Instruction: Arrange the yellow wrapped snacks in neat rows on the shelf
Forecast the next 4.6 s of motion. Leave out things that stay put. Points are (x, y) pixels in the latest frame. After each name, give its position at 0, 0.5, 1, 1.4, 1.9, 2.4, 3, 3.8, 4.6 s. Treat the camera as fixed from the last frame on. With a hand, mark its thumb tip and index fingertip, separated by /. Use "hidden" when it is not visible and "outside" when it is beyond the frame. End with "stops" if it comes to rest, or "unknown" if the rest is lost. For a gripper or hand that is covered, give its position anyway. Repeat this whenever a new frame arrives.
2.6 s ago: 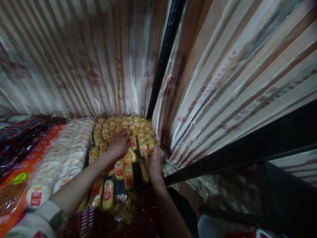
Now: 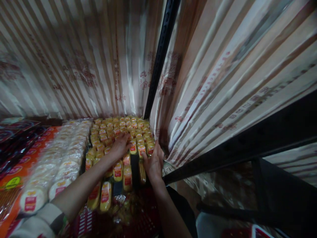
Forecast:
yellow wrapped snack: (142, 172) (142, 172) (142, 169) (142, 167) (143, 170) (145, 178) (141, 173) (141, 164) (135, 156)
left hand: (131, 144)/(131, 138) (131, 150)/(133, 145) (140, 189)/(149, 177) (143, 183)/(147, 171) (140, 184)/(145, 176) (140, 183)/(145, 179) (137, 171)/(138, 165) (136, 172)/(135, 166) (128, 155)/(130, 145)
right hand: (145, 151)/(156, 140) (148, 161)/(157, 148) (149, 185)/(153, 169) (150, 176)/(149, 163) (151, 177)/(148, 164) (150, 182)/(148, 168) (146, 179)/(144, 166) (146, 169)/(153, 156) (138, 161)/(139, 153)

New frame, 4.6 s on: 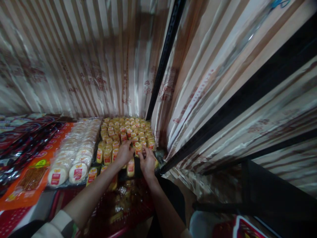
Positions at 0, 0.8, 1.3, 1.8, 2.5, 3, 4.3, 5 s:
yellow wrapped snack: hidden hidden (150, 156) (147, 157) (144, 149) (145, 150) (144, 154) (147, 157)
yellow wrapped snack: (130, 152) (130, 152) (130, 152) (130, 152) (130, 152) (130, 152) (123, 161) (130, 152)
left hand: (132, 148)/(134, 140) (133, 144)/(135, 141) (132, 145)/(133, 139) (134, 154)/(137, 153) (139, 159)/(144, 159) (141, 157)/(146, 156) (122, 159)/(126, 159) (130, 148)/(130, 149)
right hand: (141, 153)/(141, 147) (148, 157)/(148, 150) (149, 164)/(149, 155) (152, 163)/(148, 157) (144, 154)/(148, 145) (146, 155)/(147, 151) (139, 163)/(143, 160) (130, 168)/(135, 158)

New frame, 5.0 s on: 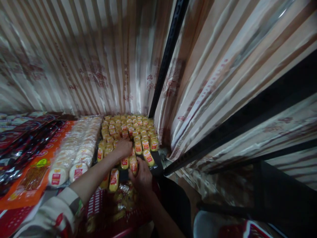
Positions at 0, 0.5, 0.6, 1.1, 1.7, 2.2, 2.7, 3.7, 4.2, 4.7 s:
yellow wrapped snack: (134, 165) (134, 163) (134, 163) (136, 162) (136, 161) (137, 160) (137, 160) (135, 160) (134, 160) (133, 157)
yellow wrapped snack: (132, 151) (132, 151) (132, 151) (132, 150) (132, 152) (131, 155) (130, 149) (126, 143) (126, 145) (126, 152)
left hand: (132, 148)/(131, 149) (130, 146)/(131, 148) (131, 147)/(131, 146) (130, 146)/(132, 147) (131, 147)/(131, 147) (131, 151)/(131, 150) (128, 142)/(130, 143) (126, 135)/(126, 136) (128, 146)/(130, 145) (125, 150)/(126, 145)
right hand: (132, 169)/(137, 158) (132, 168)/(137, 156) (133, 167)/(138, 155) (134, 165)/(139, 154) (135, 164)/(140, 154) (136, 163)/(142, 153) (135, 164)/(141, 152) (134, 164)/(139, 154) (133, 165)/(139, 154) (131, 161)/(132, 152)

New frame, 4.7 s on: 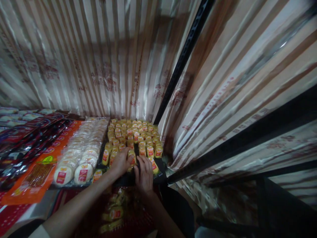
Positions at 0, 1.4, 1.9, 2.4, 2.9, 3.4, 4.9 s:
yellow wrapped snack: (139, 163) (155, 145) (156, 146) (155, 147) (154, 148) (144, 153) (144, 153)
yellow wrapped snack: (131, 156) (136, 140) (138, 140) (137, 143) stops
yellow wrapped snack: (129, 164) (129, 164) (129, 164) (129, 164) (129, 164) (129, 164) (131, 157)
left hand: (131, 155)/(132, 150) (138, 138)/(139, 134) (139, 137)/(142, 133) (138, 141)/(139, 136) (137, 144)/(138, 139) (125, 185)/(128, 173) (132, 175)/(132, 164)
right hand: (137, 166)/(138, 157) (150, 159)/(149, 151) (149, 159)/(148, 151) (149, 159)/(147, 152) (148, 160)/(146, 152) (133, 167)/(135, 159) (134, 165)/(133, 159)

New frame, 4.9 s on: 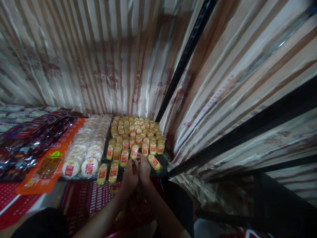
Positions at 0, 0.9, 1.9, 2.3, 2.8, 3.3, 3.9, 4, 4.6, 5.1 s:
yellow wrapped snack: (124, 157) (124, 157) (142, 155) (140, 151) (141, 150) (147, 152) (147, 150) stops
left hand: (135, 169)/(135, 158) (131, 170)/(132, 160) (140, 162)/(139, 154) (139, 160)/(138, 152) (139, 159)/(138, 151) (145, 158)/(144, 152) (146, 156)/(144, 149) (145, 156)/(143, 148) (145, 157)/(145, 150) (148, 168)/(152, 163)
right hand: (137, 160)/(136, 154) (135, 161)/(132, 155) (146, 161)/(145, 154) (144, 156)/(143, 150) (144, 155)/(144, 148) (150, 158)/(150, 151) (150, 156)/(151, 148) (149, 156)/(150, 148) (149, 157)/(147, 150) (155, 167)/(156, 158)

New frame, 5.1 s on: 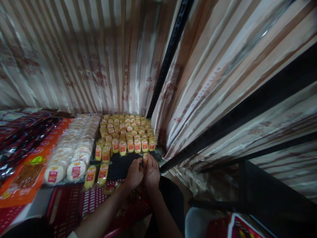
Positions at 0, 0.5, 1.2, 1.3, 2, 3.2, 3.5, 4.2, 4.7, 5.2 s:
yellow wrapped snack: (146, 159) (147, 153) (146, 150) (146, 149) (146, 151) (147, 149) (146, 149) (146, 152) stops
yellow wrapped snack: (103, 175) (103, 175) (103, 175) (103, 175) (103, 175) (103, 175) (103, 175) (103, 175) (102, 173) (112, 165)
left hand: (139, 166)/(143, 160) (140, 159)/(144, 153) (140, 160)/(145, 152) (140, 159)/(145, 151) (141, 162)/(145, 153) (142, 160)/(145, 151) (141, 162)/(145, 153) (125, 171)/(131, 162) (101, 180)/(104, 170) (107, 176)/(110, 165)
right hand: (147, 164)/(147, 155) (147, 156)/(152, 148) (146, 156)/(148, 152) (146, 156)/(148, 152) (146, 158)/(147, 156) (147, 158)/(146, 154) (147, 158)/(146, 155) (140, 162)/(139, 159) (109, 171)/(107, 168) (113, 169)/(115, 162)

